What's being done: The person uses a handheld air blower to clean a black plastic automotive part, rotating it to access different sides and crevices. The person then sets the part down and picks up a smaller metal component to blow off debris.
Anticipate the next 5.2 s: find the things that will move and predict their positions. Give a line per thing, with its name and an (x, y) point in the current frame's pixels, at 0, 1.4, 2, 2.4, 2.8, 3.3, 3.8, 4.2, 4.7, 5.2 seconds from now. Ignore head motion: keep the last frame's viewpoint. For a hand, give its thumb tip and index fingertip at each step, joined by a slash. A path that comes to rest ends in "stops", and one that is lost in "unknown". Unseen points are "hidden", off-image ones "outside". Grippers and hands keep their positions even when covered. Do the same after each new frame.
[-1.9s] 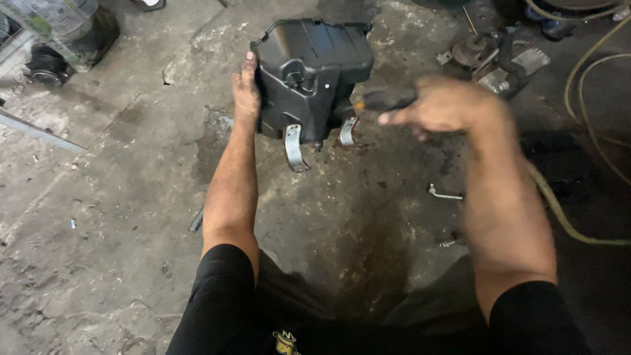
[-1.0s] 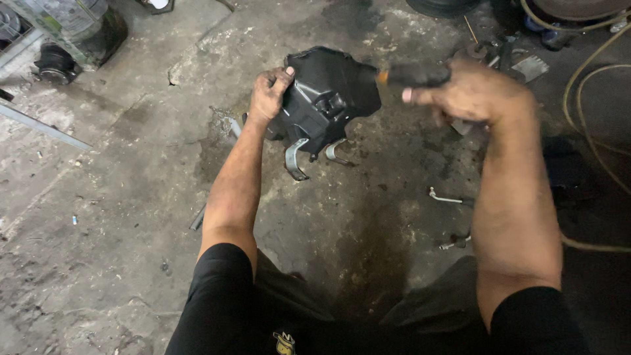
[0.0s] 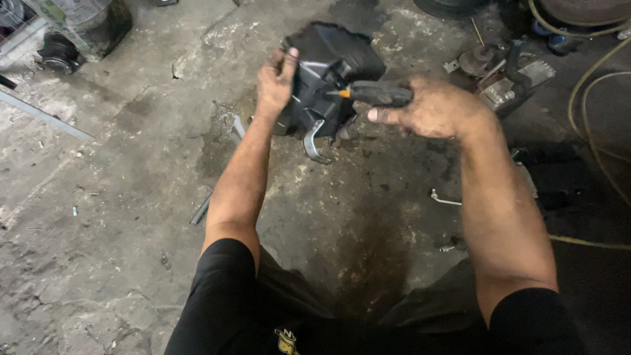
air blow gun with orange tip: (381, 94) (378, 103) (359, 90) (397, 90) (386, 122) (415, 100) (563, 147) (571, 181) (550, 149) (425, 59)
black plastic housing with two metal brackets: (327, 84) (292, 131) (296, 130) (289, 135) (295, 162) (228, 222) (231, 225) (233, 228) stops
black plastic housing with white lining and metal plate: (547, 177) (547, 177) (547, 177) (547, 177) (547, 177) (547, 177) (547, 177) (559, 141) (456, 132) (372, 63)
left hand: (293, 51)/(293, 65) (265, 78)/(253, 89) (256, 74)/(267, 82) (270, 72)/(260, 86) (305, 122)/(296, 116) (333, 169)/(325, 166) (528, 225)/(543, 205) (542, 204)/(547, 188) (439, 125)/(445, 114) (349, 55)/(343, 41)
right hand: (371, 118)/(386, 114) (371, 120)/(390, 127) (351, 105)/(373, 117) (384, 119)/(399, 117) (377, 138)/(406, 151) (404, 115)/(431, 129) (539, 155)/(557, 171) (548, 188)/(555, 205) (529, 166)/(554, 185) (413, 80)/(437, 93)

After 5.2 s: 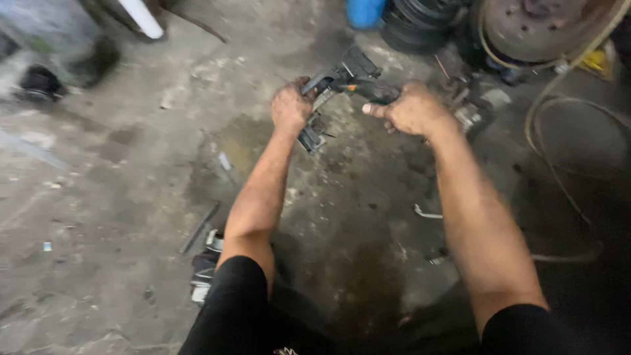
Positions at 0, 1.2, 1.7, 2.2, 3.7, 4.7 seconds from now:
air blow gun with orange tip: (378, 93) (358, 105) (379, 96) (392, 63) (362, 95) (356, 94)
black plastic housing with white lining and metal plate: (331, 97) (311, 83) (294, 74) (296, 69) (279, 65) (297, 64)
small black wired connector: hidden hidden hidden hidden (312, 119) (329, 128)
left hand: (312, 90)/(306, 79) (285, 65)/(271, 59) (260, 65)/(253, 67) (263, 68)/(260, 77) (255, 81)/(263, 86) (275, 84)/(278, 82)
right hand: (369, 111)/(392, 121) (347, 125)/(367, 123) (367, 114)/(389, 122) (370, 73)/(389, 77) (353, 114)/(367, 99) (347, 113)/(363, 97)

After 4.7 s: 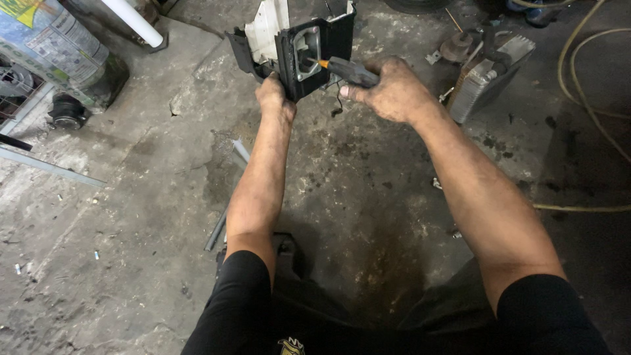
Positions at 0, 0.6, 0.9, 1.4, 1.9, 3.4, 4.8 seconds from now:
air blow gun with orange tip: (353, 72) (366, 71) (367, 81) (361, 67) (384, 38) (370, 75) (389, 133)
black plastic housing with white lining and metal plate: (294, 47) (291, 53) (290, 48) (269, 13) (263, 17) (292, 33) (347, 149)
small black wired connector: (336, 111) (340, 104) (332, 113) (337, 67) (326, 72) (340, 100) hidden
left hand: (274, 72)/(278, 70) (277, 74)/(279, 73) (275, 71)/(279, 70) (256, 48)/(261, 38) (243, 58)/(250, 35) (266, 63)/(279, 53) (341, 171)/(345, 153)
right hand: (344, 96)/(363, 74) (353, 93)/(392, 80) (359, 111)/(368, 81) (347, 93)/(365, 68) (366, 62)/(387, 45) (352, 97)/(383, 75) (384, 150)/(412, 156)

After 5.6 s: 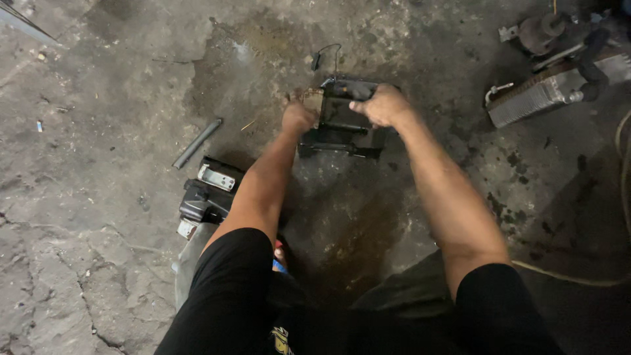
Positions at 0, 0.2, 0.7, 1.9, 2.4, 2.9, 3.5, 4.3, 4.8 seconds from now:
air blow gun with orange tip: (357, 91) (352, 100) (383, 109) (444, 98) (456, 74) (442, 74) (438, 72) (408, 79) (381, 102)
black plastic housing with white lining and metal plate: (337, 123) (338, 127) (341, 138) (352, 131) stops
small black wired connector: (315, 61) (315, 61) hidden (349, 8) (362, 60) (364, 65) (358, 65) (351, 63) hidden
left hand: (314, 102)/(304, 93) (308, 104)/(301, 101) (318, 102)/(313, 90) (364, 21)/outside (366, 76)/(374, 62) (364, 78)/(372, 63) (364, 76)/(369, 60) (340, 38)/(353, 45) (320, 85)/(318, 88)
right hand: (351, 107)/(368, 111) (345, 115)/(362, 119) (377, 128)/(399, 137) (424, 103)/(430, 109) (437, 100)/(456, 105) (427, 97)/(462, 89) (420, 95)/(449, 88) (393, 101)/(421, 105) (370, 121)/(387, 125)

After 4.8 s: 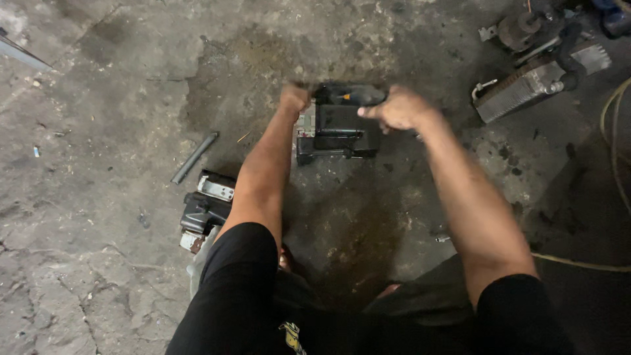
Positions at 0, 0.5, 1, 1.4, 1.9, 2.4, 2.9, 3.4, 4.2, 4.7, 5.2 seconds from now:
air blow gun with orange tip: (368, 96) (359, 115) (374, 111) (402, 125) (354, 125) (359, 127) (421, 105) (432, 116) (383, 102) (416, 73) (462, 57)
black plastic housing with white lining and metal plate: (338, 126) (335, 118) (341, 115) (340, 113) (341, 109) (343, 107) (344, 115) (348, 115) (319, 121) (321, 112) (388, 94)
left hand: (310, 87)/(308, 91) (307, 113)/(311, 104) (329, 123)/(333, 109) (355, 130)/(362, 111) (335, 119)/(341, 106) (332, 122)/(338, 103) (378, 130)/(369, 100) (380, 129)/(376, 93) (347, 135)/(341, 133) (322, 88)/(313, 81) (360, 77)/(351, 67)
right hand: (359, 115)/(376, 118) (355, 132)/(362, 129) (371, 129)/(392, 133) (394, 138)/(421, 142) (352, 142)/(375, 144) (362, 143)/(386, 145) (409, 118)/(431, 131) (420, 129)/(449, 135) (380, 119)/(401, 130) (405, 89)/(427, 102) (444, 72)/(461, 88)

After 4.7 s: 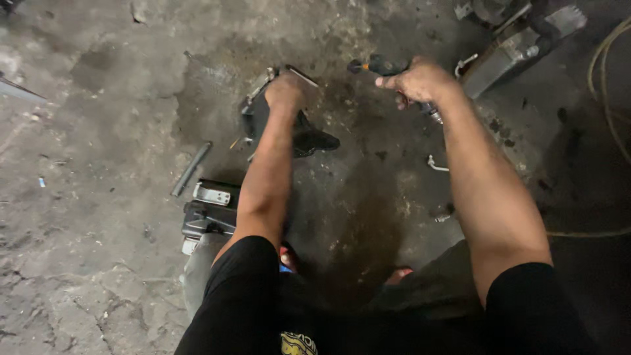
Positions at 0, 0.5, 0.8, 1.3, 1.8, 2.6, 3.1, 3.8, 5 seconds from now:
air blow gun with orange tip: (387, 67) (427, 46) (437, 44) (423, 63) (428, 59) (480, 48) (420, 64) (386, 105) (436, 52)
black plastic housing with white lining and metal plate: (291, 118) (345, 82) (360, 85) (365, 84) (368, 85) (360, 77) (362, 79) (339, 62) (342, 63)
left hand: (301, 92)/(292, 86) (334, 77)/(324, 68) (352, 82)/(347, 57) (354, 85)/(349, 57) (357, 88)/(357, 52) (346, 77)/(344, 45) (345, 77)/(340, 45) (324, 63)/(309, 37) (316, 59)/(305, 39)
right hand: (379, 84)/(403, 95) (411, 64)/(431, 77) (420, 64)/(439, 70) (411, 92)/(428, 90) (414, 89)/(440, 95) (460, 76)/(486, 100) (406, 96)/(437, 104) (380, 135)/(416, 141) (417, 80)/(452, 91)

